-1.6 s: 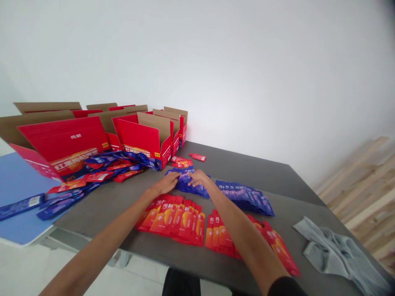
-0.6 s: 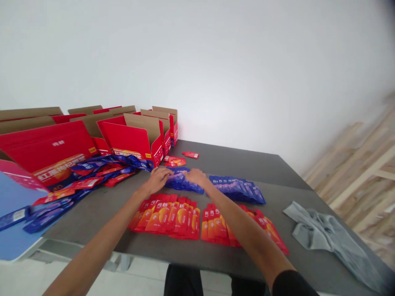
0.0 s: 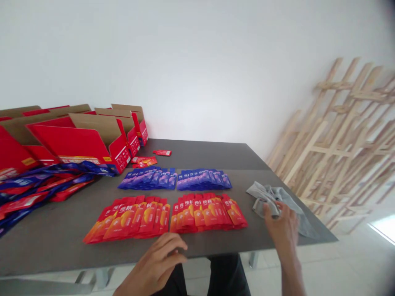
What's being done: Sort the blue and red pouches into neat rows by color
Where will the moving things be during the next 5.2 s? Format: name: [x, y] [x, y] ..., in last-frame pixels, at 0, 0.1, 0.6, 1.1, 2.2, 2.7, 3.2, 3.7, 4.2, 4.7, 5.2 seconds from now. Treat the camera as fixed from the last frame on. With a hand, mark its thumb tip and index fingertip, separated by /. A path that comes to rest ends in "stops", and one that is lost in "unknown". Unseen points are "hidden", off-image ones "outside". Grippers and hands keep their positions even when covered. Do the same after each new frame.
gray cloth: [277, 203] [276, 203] [254, 172] [240, 158] stops
red pouch: [70, 190] [70, 190] [70, 190] [70, 190] [70, 190] [107, 195] [161, 202] [248, 238] [264, 210] [257, 210] [258, 210]
left hand: [174, 255]/[185, 262] [180, 264]/[190, 274] unknown
right hand: [261, 203]/[269, 203] [271, 208]/[288, 209] [245, 176]/[254, 174] [237, 162]/[241, 158] [254, 177]/[253, 172] [255, 176]/[253, 173] [235, 194]/[221, 195] [244, 253]/[231, 240] [268, 207]/[262, 211] [251, 214]/[262, 209] [252, 214]/[265, 210]

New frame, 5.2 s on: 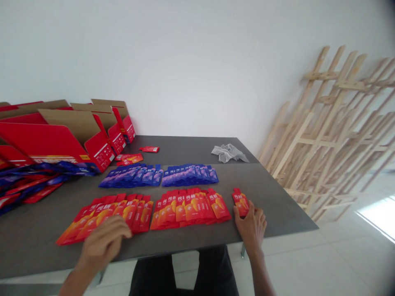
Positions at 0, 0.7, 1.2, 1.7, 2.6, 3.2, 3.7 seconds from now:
red pouch: hidden [38, 190] hidden hidden [256, 203] [249, 201] [249, 201]
left hand: [121, 231]/[128, 239] [46, 185]/[39, 201] unknown
right hand: [237, 207]/[250, 202] [241, 207]/[250, 203] [242, 208]/[250, 202] [197, 243]/[187, 227] [263, 203]/[261, 202] [254, 202]/[254, 198] [256, 202]/[255, 200]

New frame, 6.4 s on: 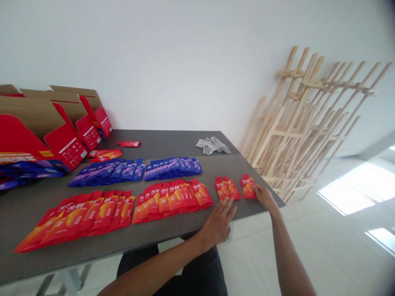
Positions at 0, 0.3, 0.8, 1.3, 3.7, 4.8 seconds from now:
red pouch: [249, 187] [241, 186] stops
left hand: [231, 227]/[237, 208] [241, 222]/[237, 199] [241, 221]/[236, 200] [224, 231]/[233, 219] unknown
right hand: [252, 185]/[251, 191] [245, 184]/[243, 185] [243, 186]/[241, 185] [249, 186]/[248, 184] [223, 209]/[215, 205] [253, 180]/[250, 183]

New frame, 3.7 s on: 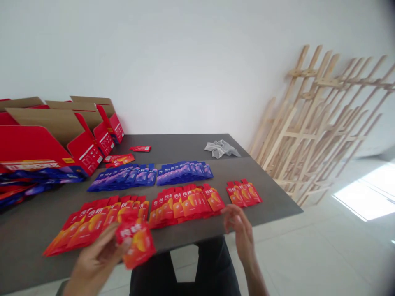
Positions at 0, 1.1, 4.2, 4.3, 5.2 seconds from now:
right hand: [239, 216]/[230, 212] [265, 184]/[262, 187] [266, 202]/[261, 202] [246, 222]/[232, 218] unknown

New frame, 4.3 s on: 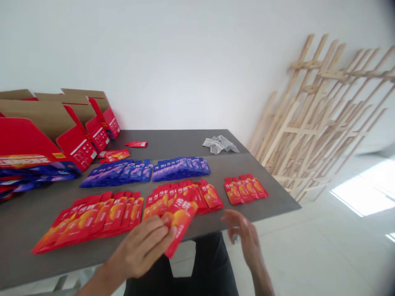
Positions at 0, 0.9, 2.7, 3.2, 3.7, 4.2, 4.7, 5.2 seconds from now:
red pouch: [180, 219] hidden [265, 186] stops
red pouch: hidden hidden outside [68, 195] [155, 195] [242, 214] [245, 204] [249, 188]
left hand: [173, 244]/[188, 239] [231, 242]/[247, 230] outside unknown

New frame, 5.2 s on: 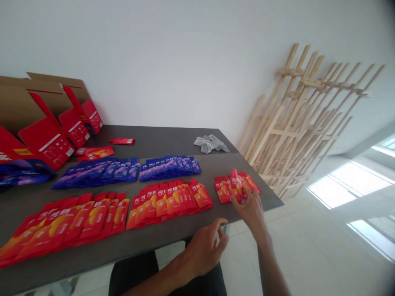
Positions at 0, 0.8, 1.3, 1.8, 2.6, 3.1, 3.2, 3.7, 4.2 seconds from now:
red pouch: [98, 154] [98, 154] [98, 154] [100, 154] [143, 182] [193, 237] [195, 237] [244, 207] [242, 183]
left hand: [230, 238]/[229, 225] [146, 257]/[157, 264] [35, 190]/[45, 187] [93, 155]/[90, 156] [142, 181]/[137, 183] [199, 235]/[191, 234] [200, 235]/[192, 235] [175, 217]/[186, 209] [159, 228]/[170, 219]
right hand: [232, 196]/[240, 186] [226, 189]/[237, 181] [225, 203]/[234, 192] [227, 204]/[233, 196] [199, 227]/[201, 217] [195, 251]/[198, 230] [197, 251]/[200, 230] [236, 207]/[243, 193] [234, 183]/[238, 179]

